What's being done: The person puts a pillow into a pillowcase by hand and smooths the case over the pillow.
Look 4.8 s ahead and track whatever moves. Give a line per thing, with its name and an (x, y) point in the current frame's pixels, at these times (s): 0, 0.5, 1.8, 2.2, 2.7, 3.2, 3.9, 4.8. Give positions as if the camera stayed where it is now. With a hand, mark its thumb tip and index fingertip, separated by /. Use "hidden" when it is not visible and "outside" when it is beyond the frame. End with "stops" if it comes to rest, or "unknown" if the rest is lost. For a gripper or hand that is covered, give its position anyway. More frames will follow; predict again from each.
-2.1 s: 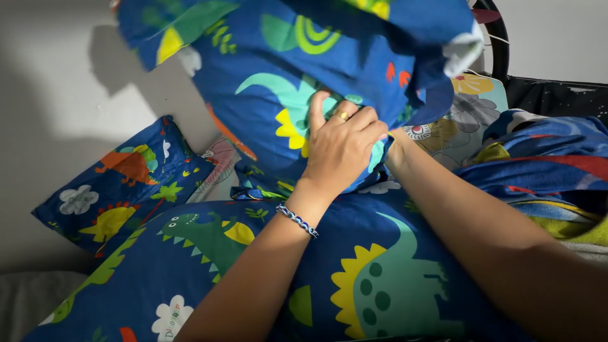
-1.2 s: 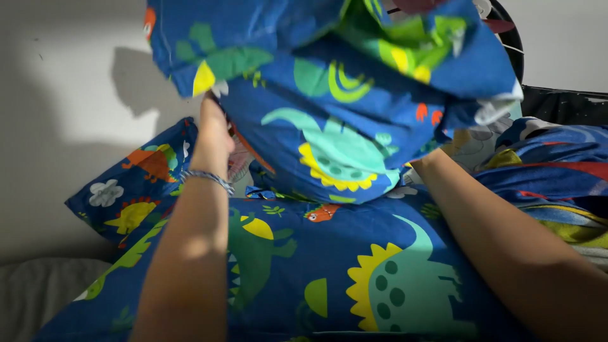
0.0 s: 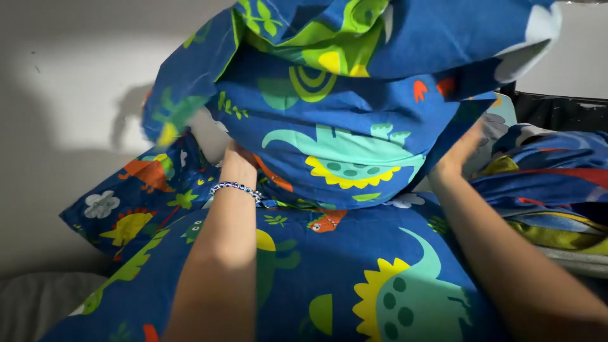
blue dinosaur-print pillowcase: (342, 105) (364, 94) (357, 100) (365, 96) (371, 97) (423, 103) (451, 107) (445, 98)
left hand: (257, 113)/(272, 109) (282, 110)/(291, 100) (284, 116)/(284, 128) (280, 102)/(281, 108) (292, 74)/(291, 74) (381, 107)/(373, 91) (350, 63)/(359, 71) (357, 78)/(375, 79)
right hand: (461, 106)/(461, 103) (404, 96)/(406, 91) (386, 133)/(385, 130) (419, 91)/(410, 80) (405, 90)/(413, 71) (454, 59)/(488, 33) (399, 126)/(402, 99) (432, 97)/(448, 69)

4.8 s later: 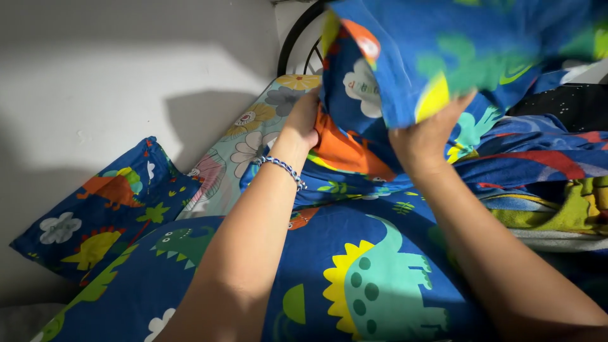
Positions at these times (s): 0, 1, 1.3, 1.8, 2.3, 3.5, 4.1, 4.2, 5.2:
blue dinosaur-print pillowcase: (409, 95) (404, 94) (410, 96) (408, 93) (427, 91) (424, 97) (416, 96) (416, 96) (408, 96)
left hand: (325, 79)/(342, 79) (330, 87)/(322, 100) (360, 62)/(331, 29) (349, 5)/(351, 13) (348, 14)/(356, 27) (375, 10)/(378, 28) (344, 23)/(356, 24) (345, 20)/(359, 17) outside
right hand: (396, 95)/(408, 66) (436, 24)/(454, 5) (432, 25)/(443, 2) (414, 34)/(413, 32) (387, 93)/(384, 90) (362, 115)/(360, 95) (390, 71)/(395, 59) (395, 73)/(399, 56) (391, 80)/(390, 82)

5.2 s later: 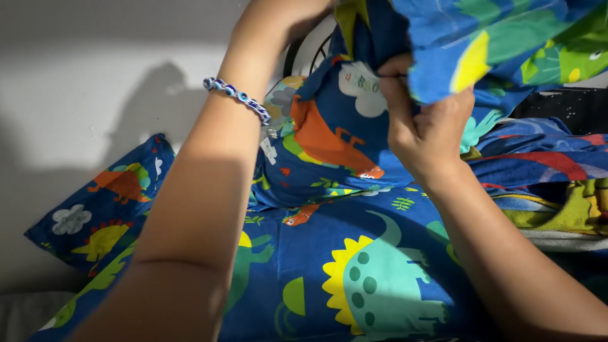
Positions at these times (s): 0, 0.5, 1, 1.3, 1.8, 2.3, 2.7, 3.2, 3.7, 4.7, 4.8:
blue dinosaur-print pillowcase: (409, 95) (408, 103) (419, 106) (422, 103) (418, 104) (423, 107) (420, 110) (408, 105) (416, 102) (444, 89) (447, 92)
left hand: outside (307, 99)/(293, 113) (317, 109)/(316, 112) (356, 67)/(348, 69) (332, 95)/(328, 102) (342, 30)/(340, 38) (379, 51)/(367, 54) (340, 87)/(343, 90) (348, 57)/(353, 59) (357, 14)/(356, 22) (366, 10)/(360, 18)
right hand: (391, 79)/(390, 81) (430, 99)/(424, 97) (458, 97)/(446, 100) (456, 95)/(445, 99) (446, 99)/(436, 100) (446, 104)/(439, 103) (438, 102)/(433, 103) (440, 68)/(507, 10) (386, 105)/(404, 96) (421, 101)/(446, 92) (420, 105)/(445, 95)

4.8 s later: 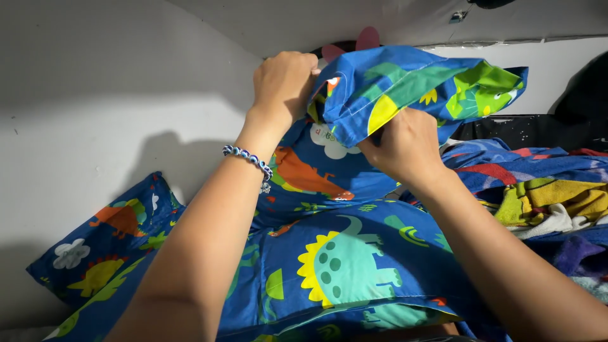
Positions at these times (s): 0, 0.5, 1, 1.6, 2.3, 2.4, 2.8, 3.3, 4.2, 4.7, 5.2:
blue dinosaur-print pillowcase: (375, 122) (370, 127) (365, 127) (367, 131) (349, 130) (347, 130) (330, 134) (319, 150) (317, 169) (307, 164) (319, 173)
left hand: (312, 68)/(309, 73) (319, 78)/(310, 84) (311, 72)/(311, 84) (313, 83)/(319, 89) (313, 81)/(313, 100) (311, 81)/(314, 98) (282, 111)/(290, 120) (258, 158)/(265, 159) (228, 200)/(223, 183) (356, 63)/(351, 83) (358, 80)/(348, 81)
right hand: (354, 132)/(371, 124) (351, 137)/(364, 132) (354, 142)/(362, 133) (364, 151)/(362, 144) (328, 159)/(329, 147) (325, 152)/(327, 142) (307, 177)/(306, 169) (416, 108)/(416, 113) (376, 124)/(364, 125) (381, 110)/(360, 113) (393, 106)/(382, 103)

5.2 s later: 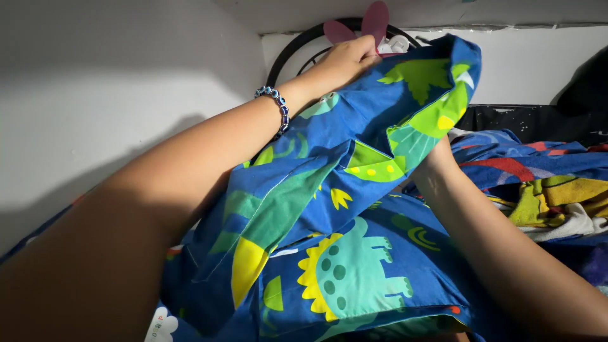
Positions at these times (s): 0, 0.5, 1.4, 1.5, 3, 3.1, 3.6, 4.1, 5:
blue dinosaur-print pillowcase: (328, 161) (305, 167) (305, 173) (311, 173) (316, 182) (315, 178) (310, 166) (306, 136) (312, 109)
left hand: (376, 60)/(364, 61) (337, 92)/(334, 94) (348, 85)/(354, 90) (352, 86)/(355, 90) (334, 90)/(314, 100) (317, 94)/(287, 109) (287, 122)/(302, 130) (295, 106)/(314, 117) (250, 116)/(249, 125)
right hand: (416, 90)/(402, 87) (403, 117)/(386, 119) (371, 112)/(353, 119) (374, 112)/(352, 119) (367, 113)/(348, 121) (370, 110)/(352, 117) (387, 136)/(398, 117) (332, 169)/(331, 161) (317, 118)/(321, 104)

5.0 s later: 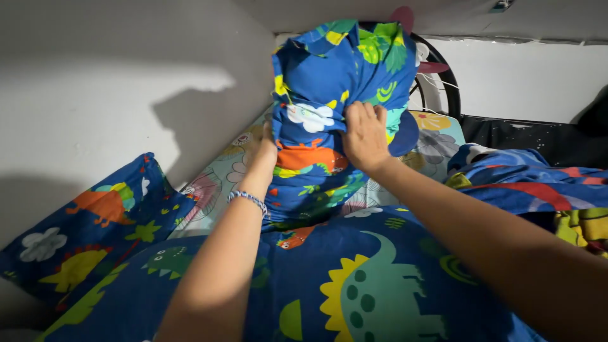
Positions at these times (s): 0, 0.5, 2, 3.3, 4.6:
blue dinosaur-print pillowcase: (333, 119) (323, 124) (319, 123) (332, 153) (319, 162)
white pillow: hidden hidden hidden (276, 215) (249, 202)
left hand: (266, 122)/(263, 131) (265, 165)/(258, 164) (271, 192)/(252, 191) (310, 158)/(308, 159) (338, 213)/(330, 188)
right hand: (339, 129)/(344, 115) (348, 124)/(343, 113) (319, 173)/(310, 177) (316, 178)/(336, 158) (340, 220)/(345, 218)

